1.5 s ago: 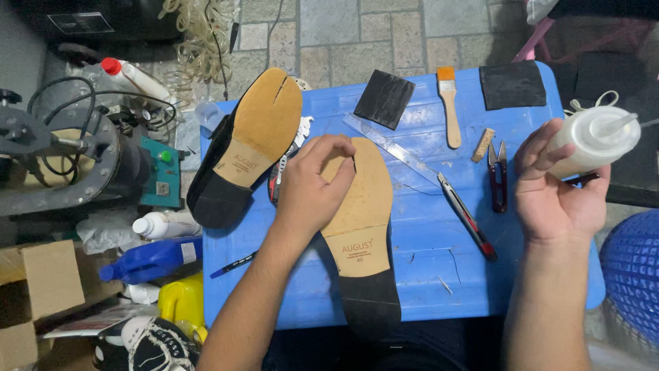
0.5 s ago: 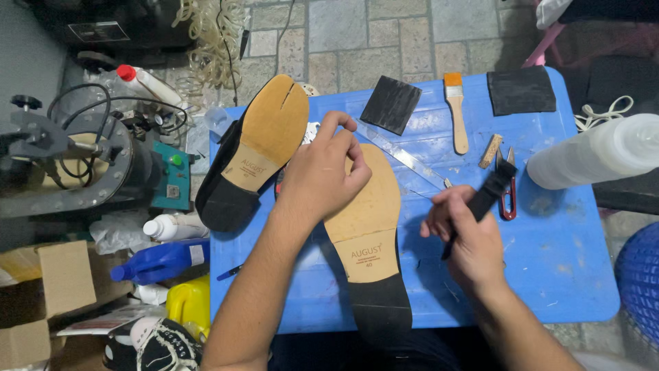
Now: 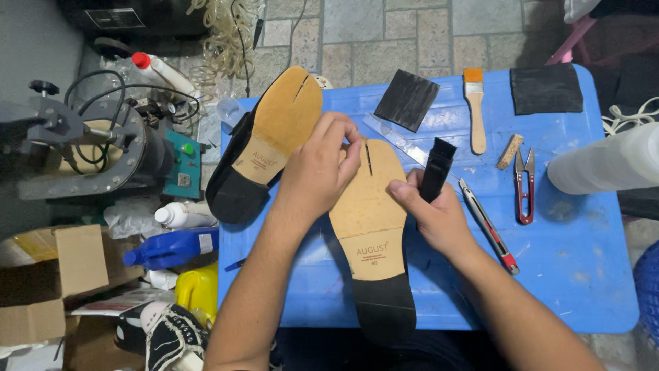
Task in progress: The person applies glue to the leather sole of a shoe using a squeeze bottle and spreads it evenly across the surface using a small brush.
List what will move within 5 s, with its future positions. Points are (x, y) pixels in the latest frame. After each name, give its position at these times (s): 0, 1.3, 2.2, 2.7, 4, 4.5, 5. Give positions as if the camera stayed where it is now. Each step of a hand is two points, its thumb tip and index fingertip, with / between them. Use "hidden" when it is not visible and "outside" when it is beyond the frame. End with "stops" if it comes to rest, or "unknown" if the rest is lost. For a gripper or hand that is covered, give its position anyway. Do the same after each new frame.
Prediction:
small black brush: (435, 177) (441, 186) (445, 194) (452, 196) (454, 195) (465, 191) (524, 206)
left hand: (358, 148)/(350, 139) (377, 157)/(383, 141) (370, 161)/(367, 156) (367, 156)/(369, 151) (362, 171)/(365, 165) (364, 155)/(367, 136) (338, 174)/(401, 154)
right hand: (394, 185)/(409, 204) (396, 193)/(416, 208) (391, 207)/(423, 215) (394, 208)/(426, 215) (396, 207)/(427, 217) (407, 206)/(435, 212) (495, 193)/(481, 185)

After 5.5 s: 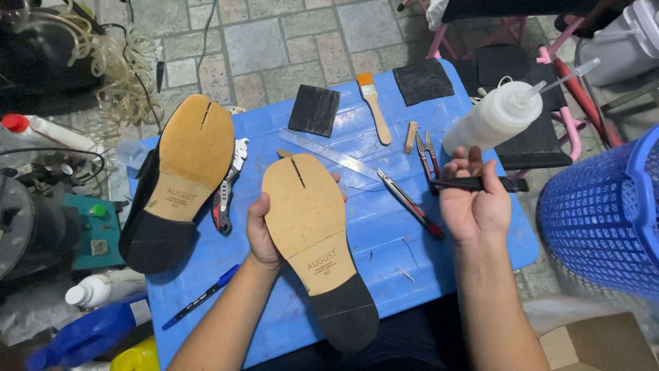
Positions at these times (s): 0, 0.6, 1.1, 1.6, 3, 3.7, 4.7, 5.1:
white glue squeeze bottle: (492, 120) (492, 125) (386, 104) (371, 104) (402, 123) (415, 158) (394, 148) (371, 143)
small black brush: (477, 184) (468, 164) (444, 123) (428, 122) (466, 145) (482, 179) (458, 165) (446, 148)
left hand: (262, 193)/(315, 164) (252, 197)/(310, 169) (241, 191)/(310, 171) (241, 192)/(309, 172) (245, 190)/(310, 170) (243, 190)/(312, 168) (253, 186)/(308, 171) (255, 188)/(308, 173)
right hand: (496, 163)/(476, 157) (506, 129)/(454, 121) (399, 128)/(423, 98) (376, 125)/(409, 105) (402, 148)/(446, 118) (416, 185)/(456, 172) (397, 172)/(440, 158) (382, 165)/(420, 154)

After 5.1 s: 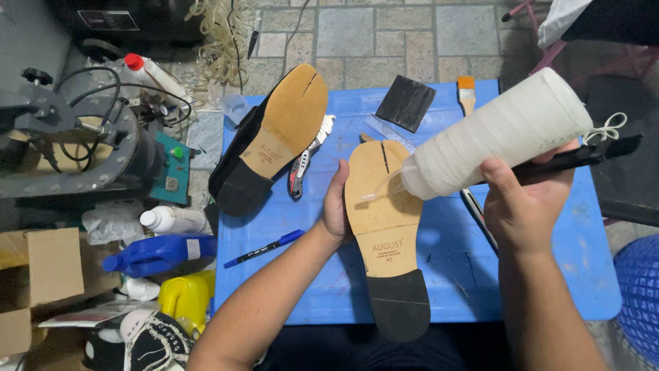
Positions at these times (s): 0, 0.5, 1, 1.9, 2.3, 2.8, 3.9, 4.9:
black shoe with tan leather sole: (387, 235) (384, 233) (384, 231) (388, 232) (373, 241) (376, 243) stops
white glue squeeze bottle: (494, 136) (466, 136) (599, 120) (584, 137) stops
small black brush: (571, 160) (518, 159) (565, 165) (556, 208) (472, 162) (469, 121) (447, 116) (470, 122)
left hand: (340, 161)/(390, 159) (339, 158)/(393, 153) (340, 153)/(404, 151) (339, 158)/(407, 158) (339, 161)/(403, 166) (346, 172)/(390, 174) (356, 171)/(399, 174) (357, 171)/(398, 173)
right hand: (489, 164)/(535, 161) (511, 140)/(476, 125) (624, 136)/(552, 119) (602, 186)/(567, 196) (477, 185)/(489, 162) (493, 114)/(491, 104) (444, 116)/(441, 108) (458, 121)/(463, 115)

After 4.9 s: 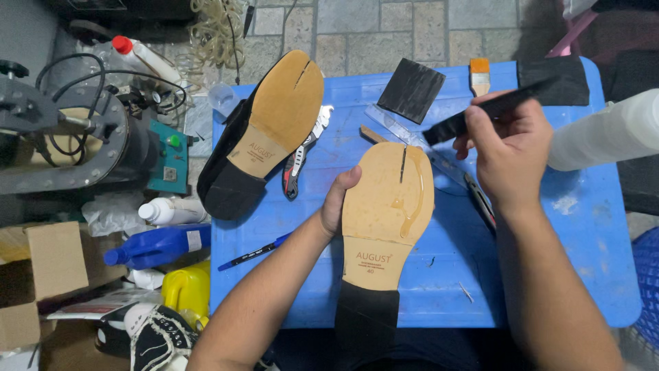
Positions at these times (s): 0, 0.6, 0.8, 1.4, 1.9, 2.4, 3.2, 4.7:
black shoe with tan leather sole: (381, 242) (379, 242) (378, 240) (379, 235) (383, 231) (381, 228) (380, 219) (378, 218)
small black brush: (486, 111) (501, 141) (495, 146) (483, 153) (498, 151) (510, 152) (474, 177) (485, 183)
left hand: (357, 166)/(402, 165) (352, 165)/(404, 163) (351, 164)/(398, 160) (343, 162)/(393, 153) (339, 163)/(389, 148) (332, 165)/(378, 148) (323, 161)/(373, 146) (322, 161)/(369, 146)
right hand: (472, 110)/(478, 103) (486, 134)/(493, 130) (485, 139)/(492, 133) (473, 147)/(481, 140) (479, 139)/(490, 136) (492, 144)/(502, 138) (458, 170)/(471, 160) (469, 184)/(476, 168)

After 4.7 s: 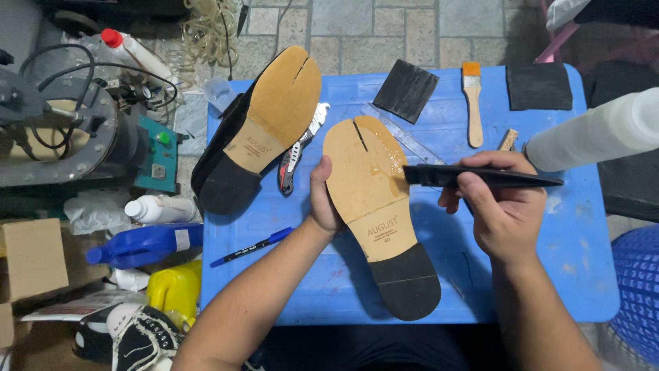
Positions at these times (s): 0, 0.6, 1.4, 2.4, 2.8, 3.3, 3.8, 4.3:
black shoe with tan leather sole: (375, 214) (376, 213) (376, 211) (372, 217) (368, 221) stops
small black brush: (480, 177) (454, 167) (478, 180) (500, 162) (447, 162) (386, 167) (382, 188) (441, 134)
left hand: (320, 157)/(366, 144) (321, 156)/(369, 146) (322, 154)/(369, 146) (326, 149)/(373, 142) (356, 140)/(402, 146) (356, 144)/(399, 147) (357, 146)/(398, 159) (358, 145)/(400, 152)
right hand: (464, 178)/(471, 163) (438, 173)/(439, 157) (462, 187)/(465, 172) (491, 168)/(497, 153) (434, 180)/(435, 165) (383, 191)/(406, 174) (374, 210)/(386, 184) (425, 149)/(438, 140)

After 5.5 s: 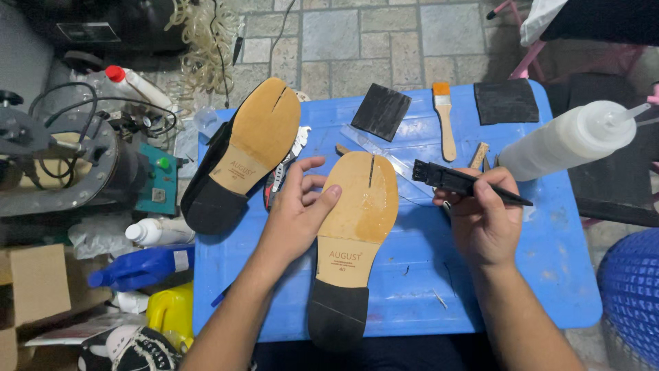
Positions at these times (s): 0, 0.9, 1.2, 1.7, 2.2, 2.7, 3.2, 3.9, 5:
black shoe with tan leather sole: (352, 245) (356, 199) (376, 230) (389, 221) (378, 224) (370, 215) (370, 218) (371, 218) (375, 221)
white glue squeeze bottle: (566, 141) (566, 141) (566, 141) (566, 141) (562, 148) (519, 157) (485, 158) (476, 157) (494, 144)
small black brush: (468, 183) (476, 205) (495, 200) (534, 206) (520, 192) (526, 208) (497, 202) (491, 200) (508, 189)
left hand: (333, 193)/(322, 168) (332, 258)/(315, 159) (321, 264)/(349, 178) (345, 249)/(374, 184) (335, 256)/(351, 189) (340, 246)/(347, 189) (342, 245)/(349, 196) (341, 247)/(349, 200) (342, 251)/(352, 205)
right hand: (482, 187)/(477, 194) (483, 190)/(467, 187) (475, 198)/(483, 191) (620, 173)/(530, 155) (596, 160)/(553, 136) (520, 184)/(500, 181) (448, 196)/(477, 163) (443, 190)/(478, 153) (460, 172)/(496, 147)

